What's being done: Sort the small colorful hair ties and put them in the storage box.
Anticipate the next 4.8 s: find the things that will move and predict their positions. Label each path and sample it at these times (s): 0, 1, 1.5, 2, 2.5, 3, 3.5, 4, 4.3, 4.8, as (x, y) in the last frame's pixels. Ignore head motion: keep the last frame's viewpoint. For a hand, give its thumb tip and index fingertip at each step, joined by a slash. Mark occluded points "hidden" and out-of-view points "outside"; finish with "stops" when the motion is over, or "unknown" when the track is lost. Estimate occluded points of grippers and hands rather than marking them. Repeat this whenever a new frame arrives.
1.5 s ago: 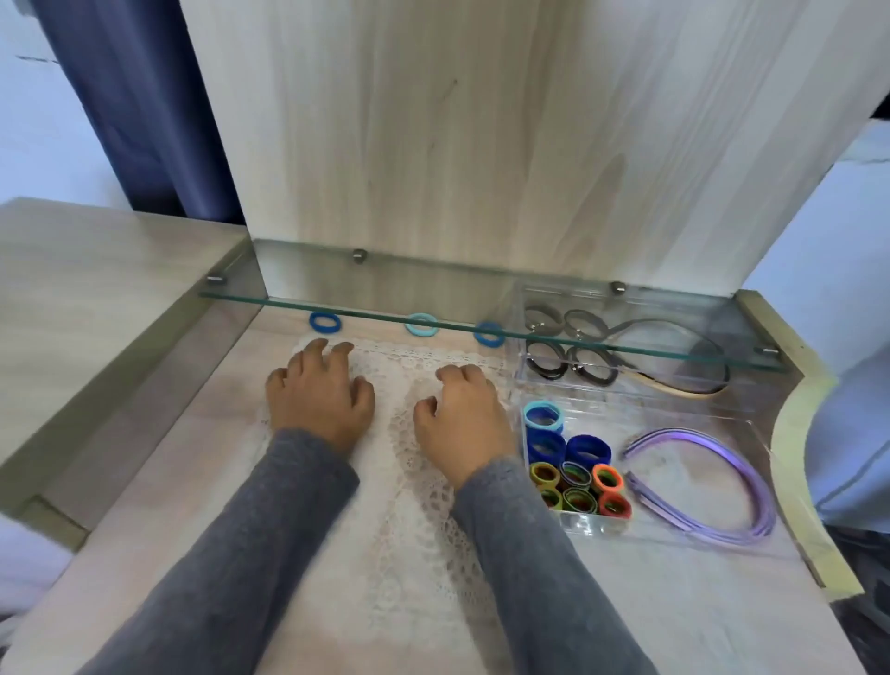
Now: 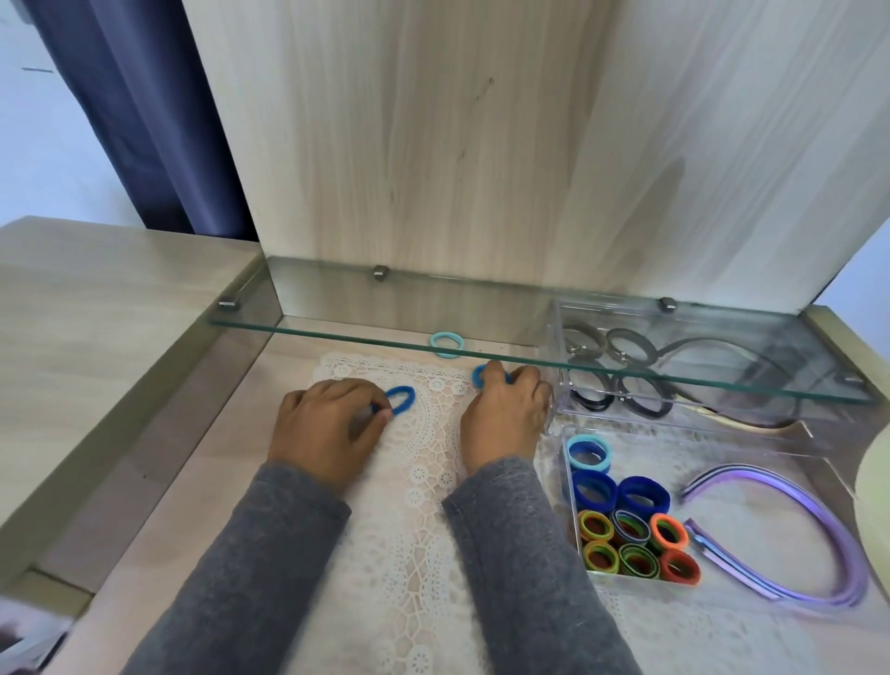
blue hair tie: (398, 401) (392, 411) (393, 411) (390, 413) (404, 418) (429, 451) (504, 466) (664, 465) (672, 464) hidden
blue hair tie: (487, 376) (390, 404) (391, 404) (391, 408) (405, 412) (430, 440) (502, 451) (654, 450) (662, 451) hidden
light turquoise hair tie: (446, 344) (446, 344) (424, 364) (388, 401) (405, 406) (432, 434) (507, 446) (672, 450) (681, 452) (666, 465)
left hand: (380, 411)/(382, 411) (367, 410)/(373, 390) (377, 417)/(374, 385) (376, 418)/(365, 373) (373, 415)/(373, 381) (380, 455)/(398, 415) (467, 497)/(496, 432) (619, 492)/(655, 437) (616, 464)/(650, 423) (598, 469)/(619, 433)
right hand: (498, 393)/(494, 364) (453, 377)/(454, 340) (430, 376)/(427, 372) (419, 423)/(396, 402) (426, 425)/(412, 399) (435, 440)/(429, 414) (516, 453)/(501, 426) (676, 468)/(663, 445) (683, 484)/(675, 460) (671, 466)/(644, 440)

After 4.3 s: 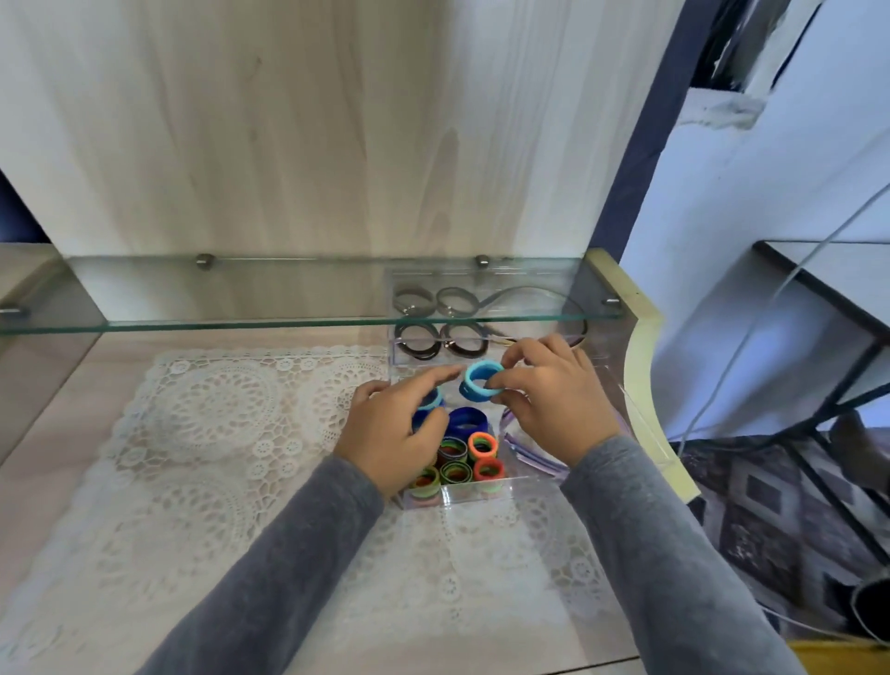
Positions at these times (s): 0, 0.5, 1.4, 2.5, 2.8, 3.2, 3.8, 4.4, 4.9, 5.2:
light turquoise hair tie: (485, 377) (476, 391) (463, 391) (463, 391) (463, 391) (463, 391) (463, 391) (463, 391) hidden hidden
clear plastic storage box drawer: (508, 445) (508, 445) (508, 445) (508, 445) (508, 445) (508, 445) (515, 429) (508, 413) (499, 394) (495, 378)
left hand: (437, 398)/(460, 358) (415, 404)/(437, 372) (398, 395)/(420, 372) (390, 423)/(397, 387) (390, 452)/(396, 406) (426, 505)/(406, 427) (419, 472)/(397, 406) (416, 448)/(395, 388) (412, 420)/(395, 391) (414, 405)/(388, 409)
right hand: (498, 406)/(490, 387) (487, 393)/(469, 377) (496, 396)/(491, 368) (533, 412)/(514, 397) (568, 431)/(564, 404) (565, 469)/(637, 404) (559, 479)/(626, 405) (554, 455)/(616, 394) (532, 424)/(610, 396) (526, 409)/(593, 389)

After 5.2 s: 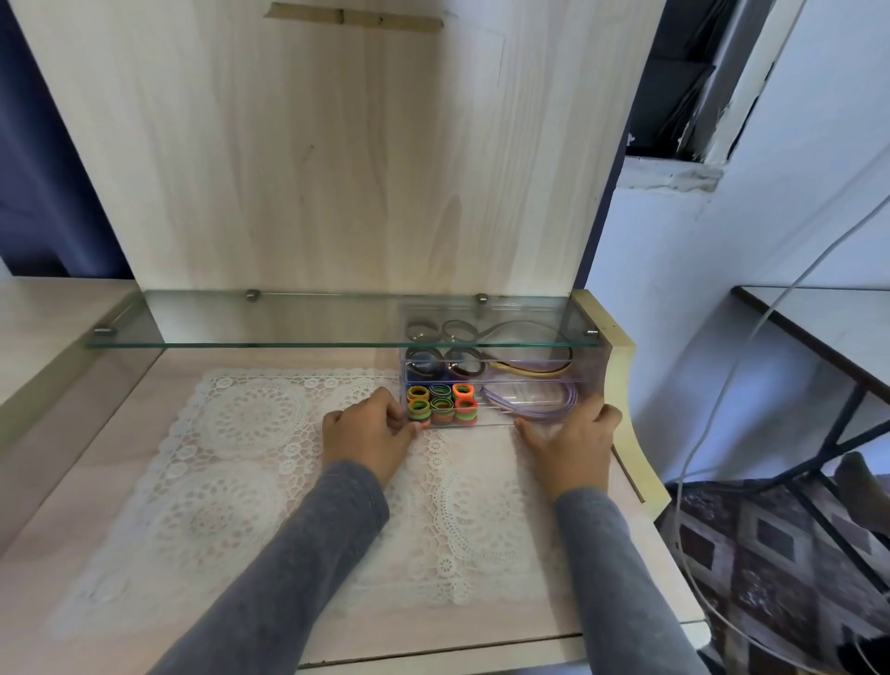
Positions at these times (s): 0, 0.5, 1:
clear plastic storage box drawer: (491, 397) (492, 378) (488, 376)
left hand: (420, 417)/(399, 418) (415, 395)/(395, 366) (402, 394)/(399, 350)
right hand: (517, 424)/(576, 407) (505, 393)/(577, 365) (498, 379)/(572, 367)

